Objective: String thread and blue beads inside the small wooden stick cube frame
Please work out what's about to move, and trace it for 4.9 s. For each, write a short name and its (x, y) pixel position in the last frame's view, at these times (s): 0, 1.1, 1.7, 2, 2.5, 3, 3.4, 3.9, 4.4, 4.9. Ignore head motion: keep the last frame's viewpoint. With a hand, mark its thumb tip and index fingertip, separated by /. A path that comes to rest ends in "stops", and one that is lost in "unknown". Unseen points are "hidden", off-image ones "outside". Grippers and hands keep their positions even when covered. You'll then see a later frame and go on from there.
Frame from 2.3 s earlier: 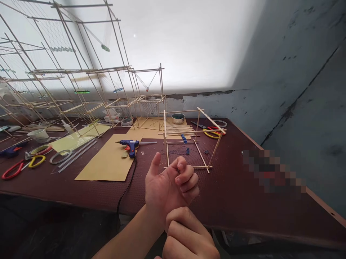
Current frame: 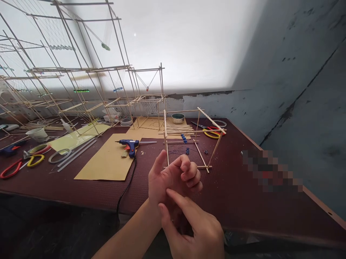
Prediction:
left hand: (167, 149)/(181, 171) (170, 152)/(184, 179) (158, 148)/(178, 168) (153, 148)/(174, 164) (155, 150)/(169, 164) (155, 151)/(168, 164) (155, 149)/(168, 164) (144, 142)/(150, 155) (168, 174)/(169, 167) (168, 171)/(171, 170)
right hand: (166, 206)/(167, 192) (168, 197)/(164, 198) (174, 195)/(167, 191) (163, 212)/(157, 193) (165, 218)/(158, 200) (165, 220)/(158, 202) (165, 217)/(158, 196) (192, 210)/(179, 199) (215, 171)/(213, 164) (209, 171)/(205, 168)

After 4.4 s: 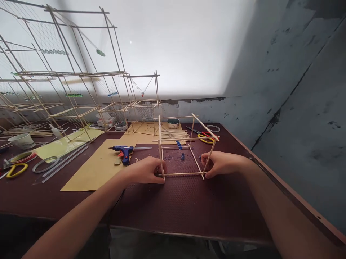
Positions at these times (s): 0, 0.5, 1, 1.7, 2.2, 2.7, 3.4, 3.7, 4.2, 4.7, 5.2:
thin thread with a blue bead: hidden hidden hidden hidden hidden (201, 155) (228, 136) (229, 134) (234, 110) (213, 100) (208, 107)
left hand: (163, 182)/(164, 174) (163, 178)/(166, 178) (162, 177)/(168, 177) (161, 178)/(167, 178) (161, 180)/(166, 179) (160, 179)/(166, 179) (160, 179)/(165, 179) (160, 179)/(165, 179) (141, 129)/(142, 136) unknown
right hand: (210, 177)/(207, 171) (204, 178)/(200, 174) (205, 178)/(201, 174) (205, 178)/(200, 175) (205, 178)/(200, 174) (203, 159)/(199, 154) (225, 138)/(227, 132) (228, 134)/(229, 130) (230, 111)/(233, 107) (209, 100)/(211, 99) (204, 104)/(206, 102)

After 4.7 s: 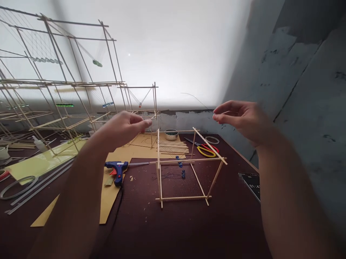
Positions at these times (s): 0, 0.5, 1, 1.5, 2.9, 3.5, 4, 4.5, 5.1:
thin thread with a blue bead: (214, 113) (208, 117) (198, 125) (200, 137) (194, 145) (187, 143) (179, 145) (177, 147) (183, 125)
right hand: (213, 115)/(214, 113) (208, 119)/(209, 116) (200, 127)/(199, 125) (202, 140)/(198, 138) (199, 149)/(194, 151) (192, 149)/(188, 150) (185, 151)/(189, 154) (180, 149)/(177, 152) (206, 127)/(199, 129)

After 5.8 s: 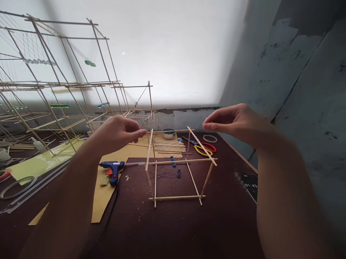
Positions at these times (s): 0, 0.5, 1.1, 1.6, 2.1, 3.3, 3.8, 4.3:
thin thread with a blue bead: (174, 153) (182, 159) (179, 165) (176, 167) (176, 168) (175, 161) (176, 170) (176, 169)
left hand: (147, 133)/(138, 142) (152, 146)/(146, 154) (152, 145)/(145, 153) (152, 145)/(144, 153) (152, 145)/(143, 154) stops
right hand: (202, 126)/(203, 127) (202, 141)/(202, 144) (201, 144)/(203, 149) (200, 146)/(203, 148) (199, 143)/(202, 148) (201, 143)/(206, 149) stops

